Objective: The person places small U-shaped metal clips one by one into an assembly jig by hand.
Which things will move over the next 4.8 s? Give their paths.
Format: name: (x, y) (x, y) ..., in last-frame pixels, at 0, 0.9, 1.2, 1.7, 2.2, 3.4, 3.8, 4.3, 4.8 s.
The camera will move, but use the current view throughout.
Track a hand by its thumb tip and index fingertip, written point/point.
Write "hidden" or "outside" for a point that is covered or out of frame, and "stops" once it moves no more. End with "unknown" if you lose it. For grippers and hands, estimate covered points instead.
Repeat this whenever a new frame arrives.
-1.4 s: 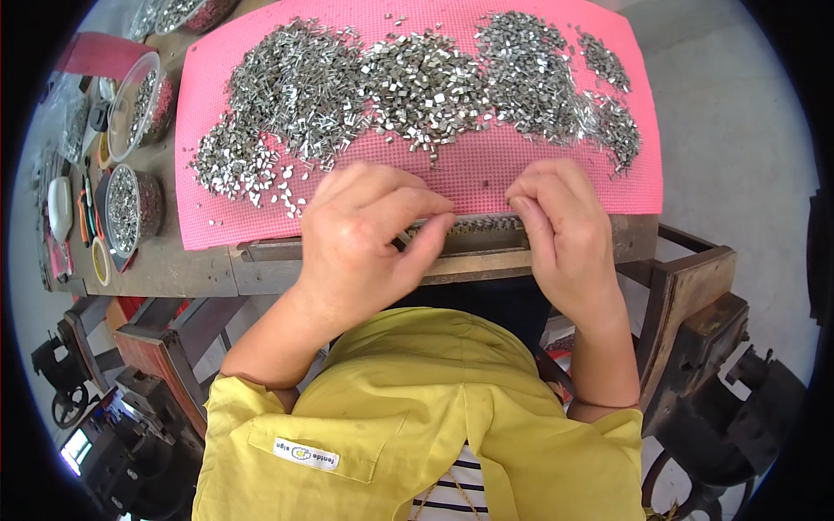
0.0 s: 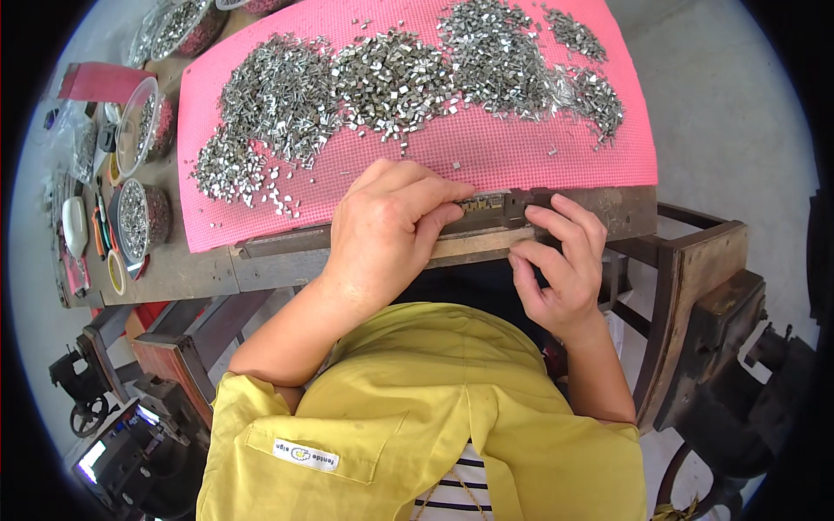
hinged metal jig arm: (305, 240) (301, 240) (303, 241) (300, 240) (284, 278) (470, 218) (488, 231) stops
left hand: (446, 209)/(459, 187) (299, 257)/(290, 241) (273, 263)/(242, 239) (266, 265)/(239, 232) (256, 305)/(187, 308) (434, 230)/(431, 152) (437, 237)/(449, 183) (484, 147)/(496, 116) (446, 159)/(460, 143)
right hand: (520, 258)/(522, 251) (469, 165)/(466, 157) (512, 200)/(510, 190) (506, 215)/(501, 201) (501, 219)/(499, 201) (523, 242)/(533, 193) (526, 245)/(529, 222) (545, 162)/(549, 148) (559, 162)/(567, 159)

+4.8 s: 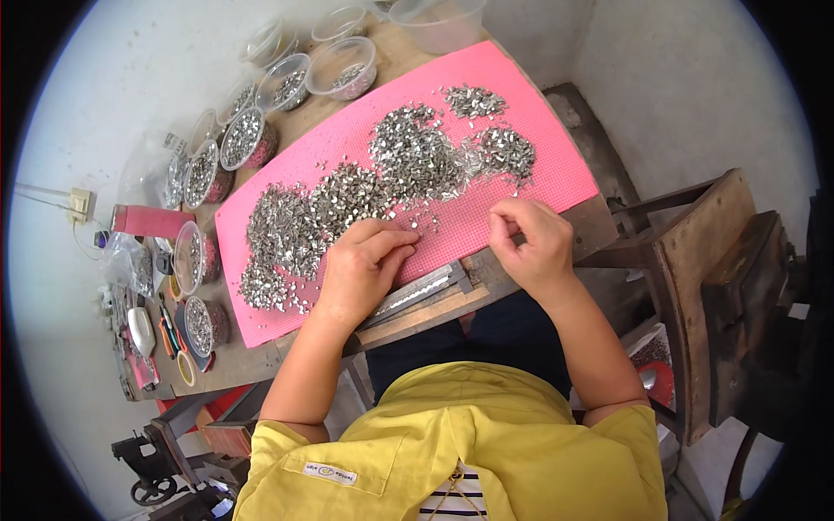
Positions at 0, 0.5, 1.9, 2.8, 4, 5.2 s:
left hand: (408, 249)/(413, 234) (410, 226)/(409, 218) (398, 257)/(395, 254) (417, 292)/(416, 288) (412, 241)/(406, 240) (407, 260)/(404, 254)
right hand: (496, 218)/(496, 215) (505, 212)/(497, 198) (453, 279)/(444, 273) (462, 259)/(450, 244) (440, 229)/(449, 226) (450, 291)/(443, 282)

